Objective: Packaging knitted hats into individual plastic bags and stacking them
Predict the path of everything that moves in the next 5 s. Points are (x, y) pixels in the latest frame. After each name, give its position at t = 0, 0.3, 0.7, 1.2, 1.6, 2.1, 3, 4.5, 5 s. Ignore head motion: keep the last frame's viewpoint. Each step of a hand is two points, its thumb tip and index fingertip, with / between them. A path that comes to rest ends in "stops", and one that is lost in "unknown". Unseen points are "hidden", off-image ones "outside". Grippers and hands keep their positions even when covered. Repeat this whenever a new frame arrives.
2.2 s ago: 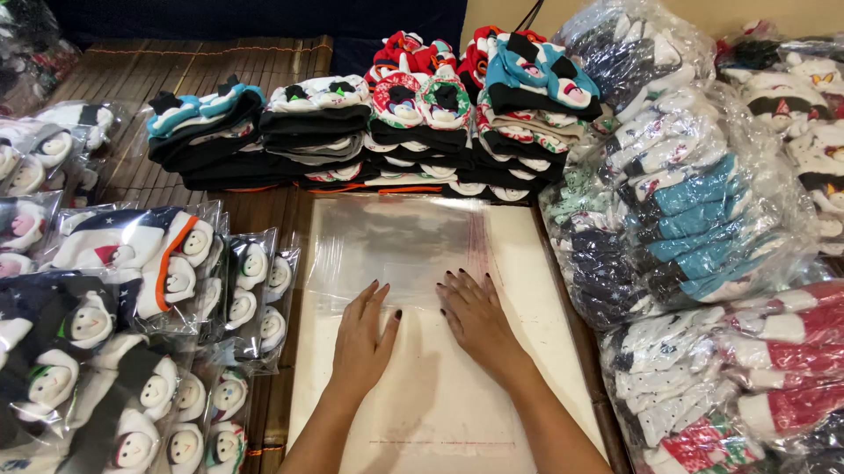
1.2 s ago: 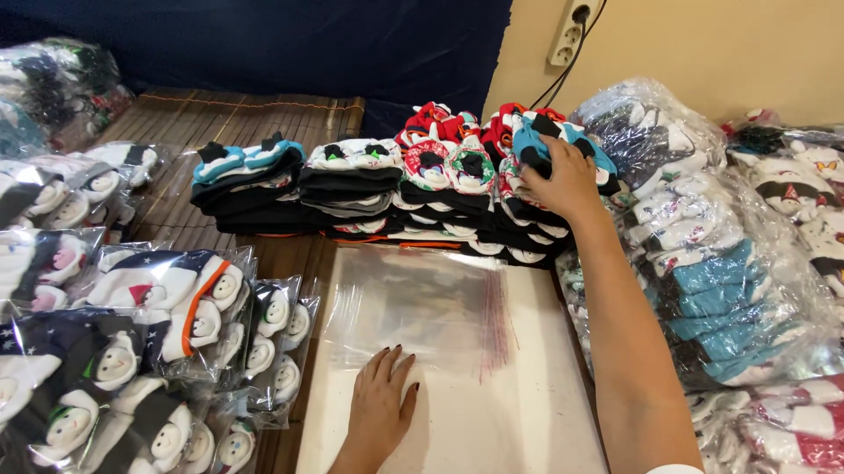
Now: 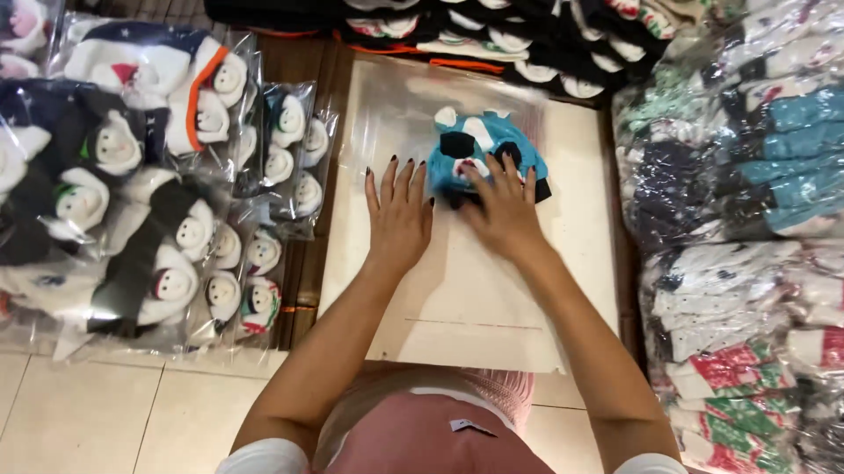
teal and white hat with black brim: (487, 155) (469, 170) (476, 172) (492, 175) (494, 164) (488, 166) (485, 171) (470, 163) (473, 167)
teal bootie with snowman face: (520, 171) (499, 186) (503, 178) (569, 170) (598, 149) (491, 188) (491, 211) stops
teal bootie with snowman face: (459, 162) (453, 175) (450, 177) (445, 169) (439, 145) (442, 144) (452, 163) (468, 192) (442, 212)
left hand: (430, 199)/(425, 165) (419, 210)/(424, 174) (451, 230)/(447, 195) (468, 222)/(469, 195) (460, 172)/(457, 164) (463, 167)/(461, 160) (432, 206)/(445, 193) (438, 173)/(424, 170) (438, 190)/(433, 183)
right hand: (471, 199)/(475, 165) (483, 198)/(481, 164) (491, 203)/(493, 186) (599, 180)/(588, 185) (563, 184)/(582, 179) (499, 202)/(496, 193) (532, 185)/(525, 180) (448, 217)/(465, 218) (438, 230)/(436, 204)

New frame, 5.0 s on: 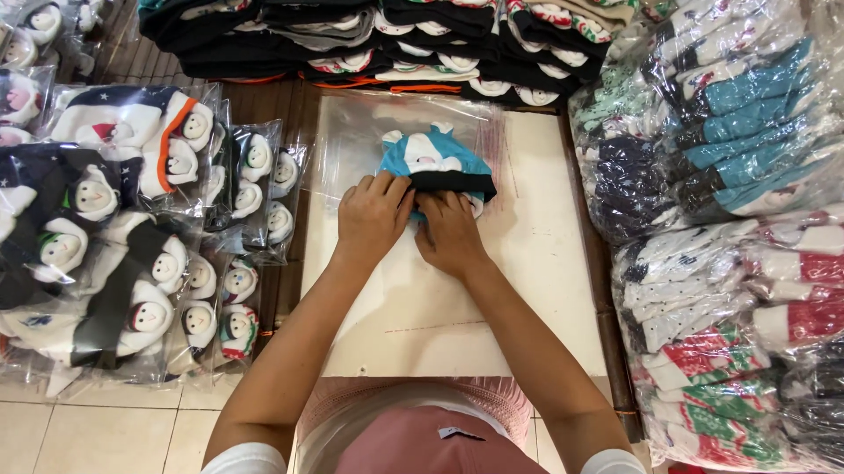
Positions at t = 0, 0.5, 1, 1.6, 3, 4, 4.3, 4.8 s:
teal bootie with snowman face: (473, 204) (473, 204) (473, 204) (473, 204) (454, 209) (459, 210) stops
left hand: (412, 192)/(406, 186) (393, 210)/(411, 191) (401, 215)/(412, 198) (391, 207)/(393, 178) (394, 216)/(395, 187) (392, 213)/(374, 183) (397, 206)/(372, 196) (404, 203)/(382, 182)
right hand: (419, 232)/(414, 207) (417, 231)/(413, 227) (504, 200)/(514, 188) (496, 204)/(511, 185) (443, 210)/(442, 196) (474, 190)/(490, 184) (468, 185)/(491, 185) (472, 195)/(487, 179)

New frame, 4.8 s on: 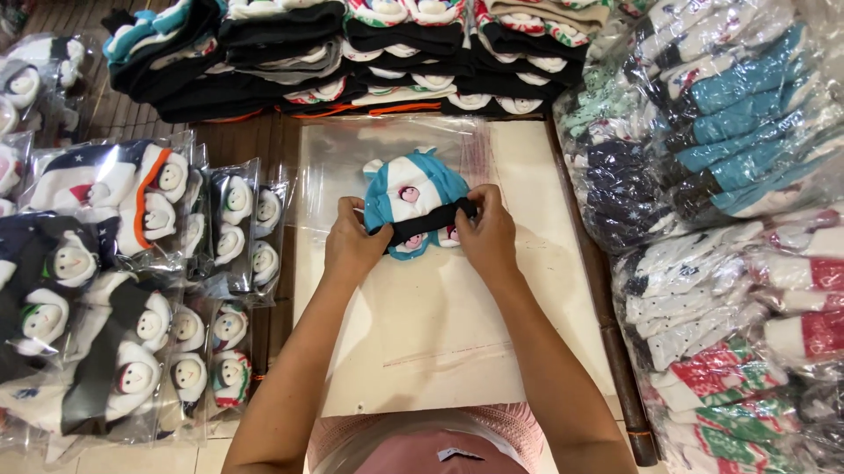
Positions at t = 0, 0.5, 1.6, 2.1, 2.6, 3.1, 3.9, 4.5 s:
teal and white hat with black brim: (415, 198) (408, 195) (454, 173) (482, 218) (475, 313) (455, 307) (450, 261) (468, 241)
teal bootie with snowman face: (407, 246) (426, 247) (459, 229) hidden hidden hidden hidden hidden
clear plastic bag: (435, 292) (435, 292) (432, 296) (433, 295) (449, 302) (447, 299) (443, 231) (465, 248)
left hand: (389, 231)/(365, 211) (412, 226)/(385, 196) (417, 308)/(410, 263) (410, 283)/(365, 226) (400, 296)/(374, 236) (401, 298)/(410, 277) (494, 342)/(507, 333) (481, 377)/(479, 310)
right hand: (458, 215)/(471, 198) (412, 249)/(414, 213) (470, 196)/(478, 189) (519, 261)/(525, 227) (524, 348)/(519, 320) (494, 349)/(485, 322) (492, 322)/(487, 306) (508, 306)/(492, 291)

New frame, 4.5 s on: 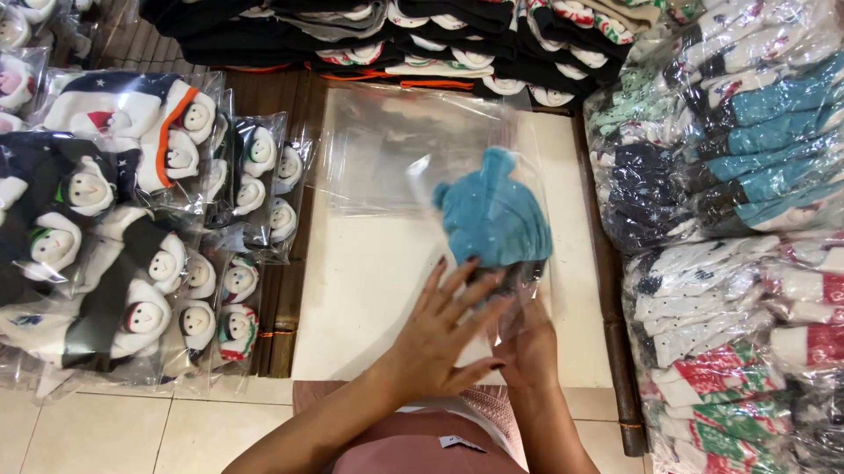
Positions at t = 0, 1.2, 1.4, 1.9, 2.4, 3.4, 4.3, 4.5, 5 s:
teal and white hat with black brim: (494, 221) (442, 237) (441, 239) (448, 240) (441, 253) (448, 260) (446, 254) (451, 245) (470, 118)
teal bootie with snowman face: hidden (466, 296) (464, 297) (483, 294) (478, 306) hidden (477, 308) (479, 297) (510, 148)
teal bootie with snowman face: hidden (426, 294) (428, 293) (426, 291) (419, 307) (425, 310) (425, 310) (427, 294) (436, 134)
clear plastic bag: (485, 230) (446, 256) (445, 257) (449, 257) (441, 269) (449, 277) (449, 281) (452, 266) (472, 126)
left hand: (500, 355)/(505, 289) (406, 296)/(386, 246) (407, 294)/(386, 245) (380, 277)/(366, 240) (387, 274)/(369, 227) (398, 281)/(374, 230) (397, 328)/(388, 300) (388, 300)/(389, 283) (382, 118)/(399, 73)
right hand: (523, 291)/(508, 275) (441, 295)/(456, 260) (436, 299)/(449, 263) (432, 293)/(431, 256) (419, 325)/(426, 281) (403, 332)/(453, 274) (507, 324)/(519, 302) (520, 303)/(521, 280) (578, 128)/(565, 111)

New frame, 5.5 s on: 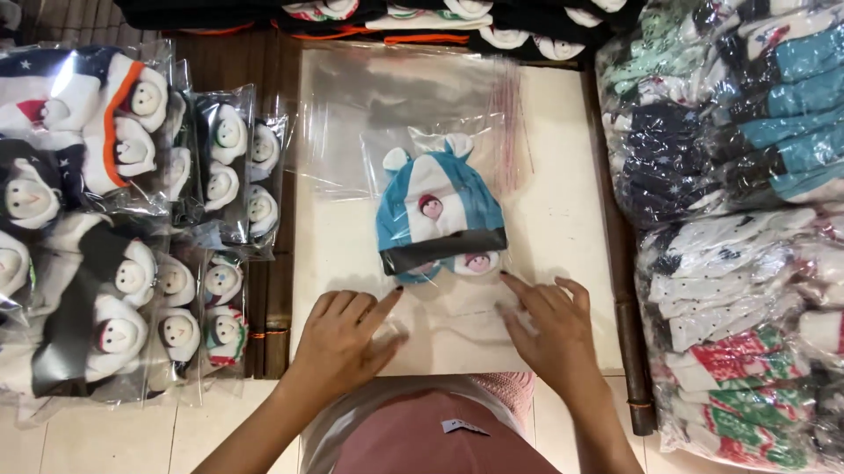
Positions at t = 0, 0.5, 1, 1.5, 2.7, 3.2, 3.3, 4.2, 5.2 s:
teal and white hat with black brim: (438, 211) (435, 213) (436, 215) (436, 217) (441, 185) (434, 212) stops
teal bootie with snowman face: (476, 263) (473, 259) (474, 263) (475, 265) (479, 225) (464, 267) (464, 267) (469, 267) (469, 259)
teal bootie with snowman face: (418, 273) (418, 269) (418, 272) (419, 274) (419, 220) (420, 267) (419, 267) (415, 269) (416, 258)
clear plastic bag: (446, 237) (444, 242) (444, 243) (445, 243) (446, 217) (437, 248) stops
left hand: (396, 325)/(400, 289) (373, 277)/(379, 278) (375, 282)/(381, 284) (390, 300)/(392, 299) (379, 264)/(375, 260) (417, 242)/(418, 194) (434, 244)/(428, 197) (361, 252)/(358, 227) (372, 282)/(372, 271)
right hand: (505, 309)/(503, 277) (517, 255)/(513, 229) (512, 260)/(512, 222) (512, 271)/(515, 231) (539, 239)/(545, 185) (479, 236)/(485, 181) (444, 235)/(455, 183) (528, 244)/(535, 219) (524, 270)/(520, 266)

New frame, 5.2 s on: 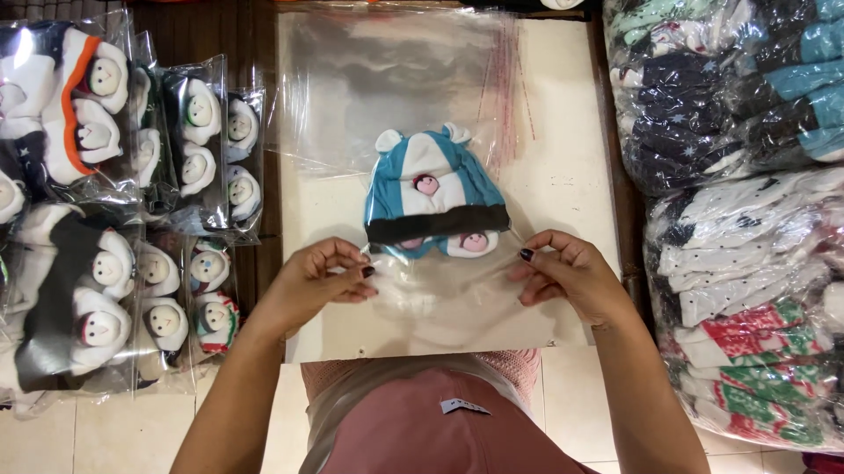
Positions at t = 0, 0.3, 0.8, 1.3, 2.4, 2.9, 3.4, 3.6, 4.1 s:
teal and white hat with black brim: (433, 191) (431, 175) (426, 195) (426, 192) outside hidden hidden hidden hidden
teal bootie with snowman face: (471, 244) (471, 222) (466, 246) (466, 245) (138, 99) hidden hidden hidden hidden
teal bootie with snowman face: (411, 246) (403, 220) (405, 256) (406, 258) (25, 171) hidden hidden hidden hidden
clear plastic bag: (438, 226) (432, 186) (427, 197) (426, 195) outside hidden hidden hidden hidden
left hand: (365, 273)/(365, 260) (351, 240)/(352, 226) (340, 261)/(338, 226) (370, 247)/(348, 202) outside unknown
right hand: (530, 255)/(526, 251) (533, 244)/(534, 239) (524, 250)/(519, 236) (488, 220)/(495, 198) (521, 244)/(534, 206) (512, 245)/(516, 226) (502, 219)/(497, 198) (474, 175)/(461, 145) (444, 173)/(454, 171)

